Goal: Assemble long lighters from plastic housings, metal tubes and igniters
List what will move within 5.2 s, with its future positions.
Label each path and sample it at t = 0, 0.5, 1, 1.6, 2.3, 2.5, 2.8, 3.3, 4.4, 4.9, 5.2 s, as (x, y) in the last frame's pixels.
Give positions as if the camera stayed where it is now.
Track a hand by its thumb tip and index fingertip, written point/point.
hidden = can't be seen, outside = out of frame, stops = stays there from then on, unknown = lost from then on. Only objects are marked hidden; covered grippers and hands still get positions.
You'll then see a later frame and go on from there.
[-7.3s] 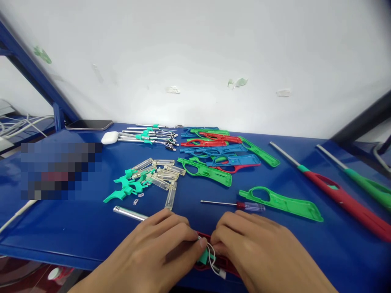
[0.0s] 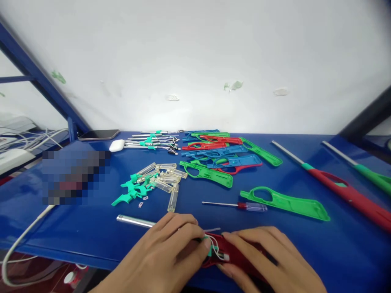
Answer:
red lighter housing with metal tube and green trigger: (211, 248) (198, 244) stops
clear plastic gas tank: (162, 186) (162, 186) (162, 186) (161, 187) (188, 198) (215, 182) (212, 186) (215, 188) hidden (204, 201) (203, 199)
small metal valve lever: (141, 204) (141, 204) (141, 204) (141, 204) (141, 204) (141, 204) (141, 204) (142, 204) (158, 196) (169, 190) (171, 191)
left hand: (204, 247)/(216, 256) (160, 201)/(179, 194) (154, 185)/(165, 183) (149, 184)/(163, 180) (160, 200)/(174, 190) unknown

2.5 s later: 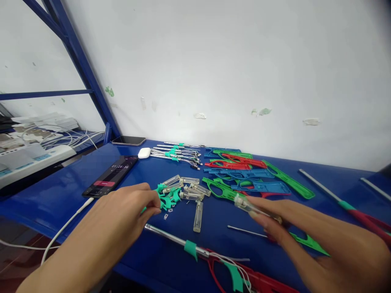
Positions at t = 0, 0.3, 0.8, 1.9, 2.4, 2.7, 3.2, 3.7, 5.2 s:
clear plastic gas tank: (254, 208) (252, 212) (253, 214) hidden (249, 228) (247, 225) (233, 224) (230, 227) (220, 215)
small metal valve lever: (166, 216) (166, 216) (167, 215) (208, 215) (214, 210) (216, 211) (217, 221) (212, 233) (208, 212)

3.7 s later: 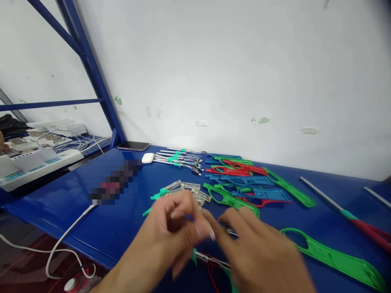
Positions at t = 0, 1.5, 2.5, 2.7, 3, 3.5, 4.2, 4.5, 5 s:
red lighter housing with metal tube and green trigger: (223, 273) (223, 273) (223, 273) (223, 273) (223, 273) (223, 273) (234, 278) stops
clear plastic gas tank: (229, 230) (220, 219) (210, 221) (212, 214) (215, 216) (229, 228) (285, 238) (269, 277) (270, 288)
small metal valve lever: (211, 233) (208, 214) (202, 218) (204, 210) (208, 212) (223, 223) (278, 231) (262, 268) (264, 283)
left hand: (223, 222)/(183, 228) (216, 204)/(202, 213) (216, 209)/(185, 227) (215, 208)/(206, 209) (212, 207)/(213, 217) (220, 218)/(224, 223) (220, 261)/(241, 268) (215, 255)/(234, 269) (218, 255)/(229, 267)
right hand: (231, 226)/(204, 219) (237, 221)/(215, 209) (237, 225)/(210, 210) (236, 220)/(214, 206) (233, 219)/(213, 208) (231, 229)/(221, 237) (265, 246)/(268, 242) (249, 276)/(241, 257) (249, 276)/(246, 285)

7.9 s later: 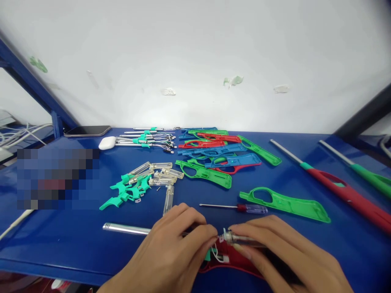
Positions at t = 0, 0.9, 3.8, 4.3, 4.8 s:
left hand: (209, 232)/(218, 239) (200, 237)/(216, 238) (191, 255)/(218, 254) (201, 260)/(218, 257) (209, 272)/(219, 254)

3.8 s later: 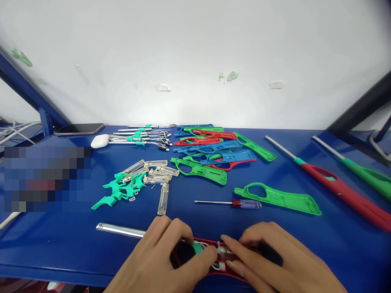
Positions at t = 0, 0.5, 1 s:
left hand: (185, 252)/(213, 250) (195, 256)/(212, 252) (203, 268)/(213, 249)

